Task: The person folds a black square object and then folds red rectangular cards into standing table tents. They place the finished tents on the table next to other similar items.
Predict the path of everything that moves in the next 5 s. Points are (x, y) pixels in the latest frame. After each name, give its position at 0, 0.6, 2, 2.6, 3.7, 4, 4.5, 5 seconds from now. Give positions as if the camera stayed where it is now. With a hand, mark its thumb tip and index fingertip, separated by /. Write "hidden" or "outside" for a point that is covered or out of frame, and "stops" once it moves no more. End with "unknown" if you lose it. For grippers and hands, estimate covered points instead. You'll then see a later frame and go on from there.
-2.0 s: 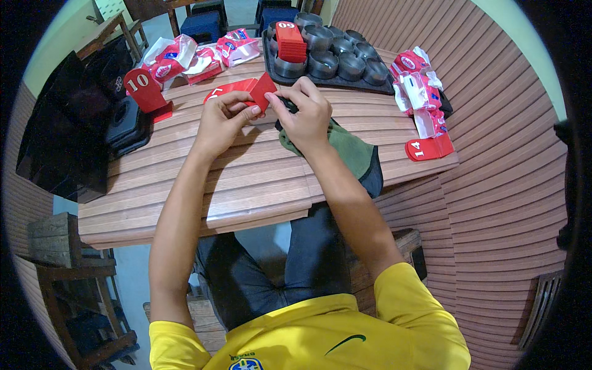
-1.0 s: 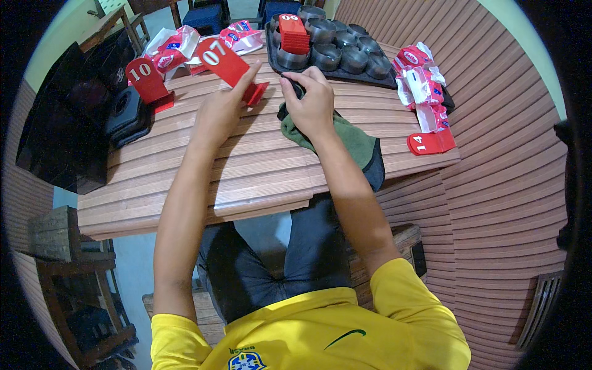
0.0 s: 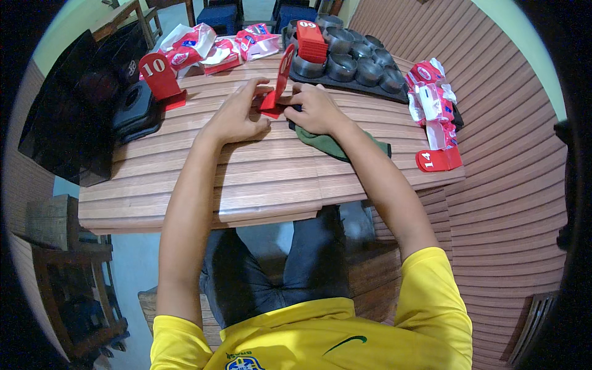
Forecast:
green and black cloth: (331, 143) (330, 149) (360, 140) (360, 138) (334, 148) stops
left hand: (265, 122)/(271, 83) (264, 119)/(258, 83) (254, 110)/(256, 83) (256, 111)/(257, 86) (264, 107)/(263, 99) (264, 106)/(261, 100) (266, 117)/(259, 104) (269, 119)/(260, 85)
right hand: (284, 112)/(287, 109) (284, 126)/(277, 116) (280, 118)/(276, 106) (285, 115)/(280, 106) (287, 114)/(274, 106) (294, 101)/(278, 97) (290, 111)/(279, 110) (287, 119)/(286, 114)

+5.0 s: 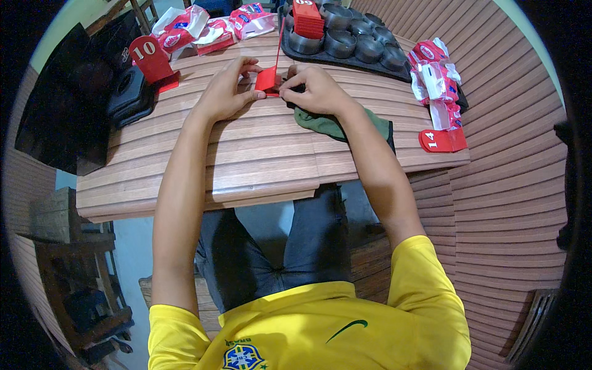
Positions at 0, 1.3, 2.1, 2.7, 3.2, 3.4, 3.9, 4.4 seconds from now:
red table number stand 07: (275, 65) (279, 56) (273, 67) (269, 86) (266, 86) (267, 87) (269, 78) (270, 75)
green and black cloth: (333, 125) (334, 122) (337, 120) (336, 123) (332, 124) (331, 122) (330, 124) (361, 113)
left hand: (265, 97)/(254, 62) (267, 95)/(251, 59) (266, 83)/(240, 50) (276, 115)/(258, 72) (277, 116)/(257, 69) (276, 114)/(258, 55) (256, 91)/(242, 43) (255, 85)/(238, 48)
right hand: (283, 96)/(283, 92) (293, 76)/(291, 70) (306, 56)/(309, 46) (291, 88)/(286, 82) (280, 91)/(275, 86) (281, 82)/(280, 76) (285, 84)/(286, 67) (279, 86)/(292, 66)

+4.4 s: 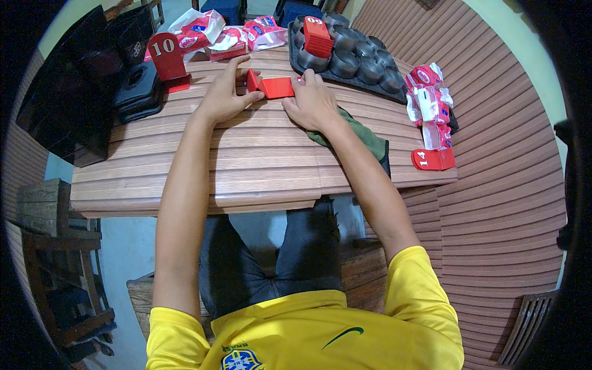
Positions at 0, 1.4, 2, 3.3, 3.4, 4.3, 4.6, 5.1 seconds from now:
left hand: (263, 97)/(249, 58) (267, 100)/(254, 59) (268, 102)/(254, 63) (268, 100)/(258, 63) (267, 101)/(258, 66) (264, 101)/(260, 73) stops
right hand: (284, 100)/(298, 81) (287, 101)/(306, 83) (292, 108)/(313, 96) (270, 117)/(271, 84) (272, 114)/(273, 80) (270, 122)/(271, 85) (276, 123)/(278, 97) (278, 107)/(293, 86)

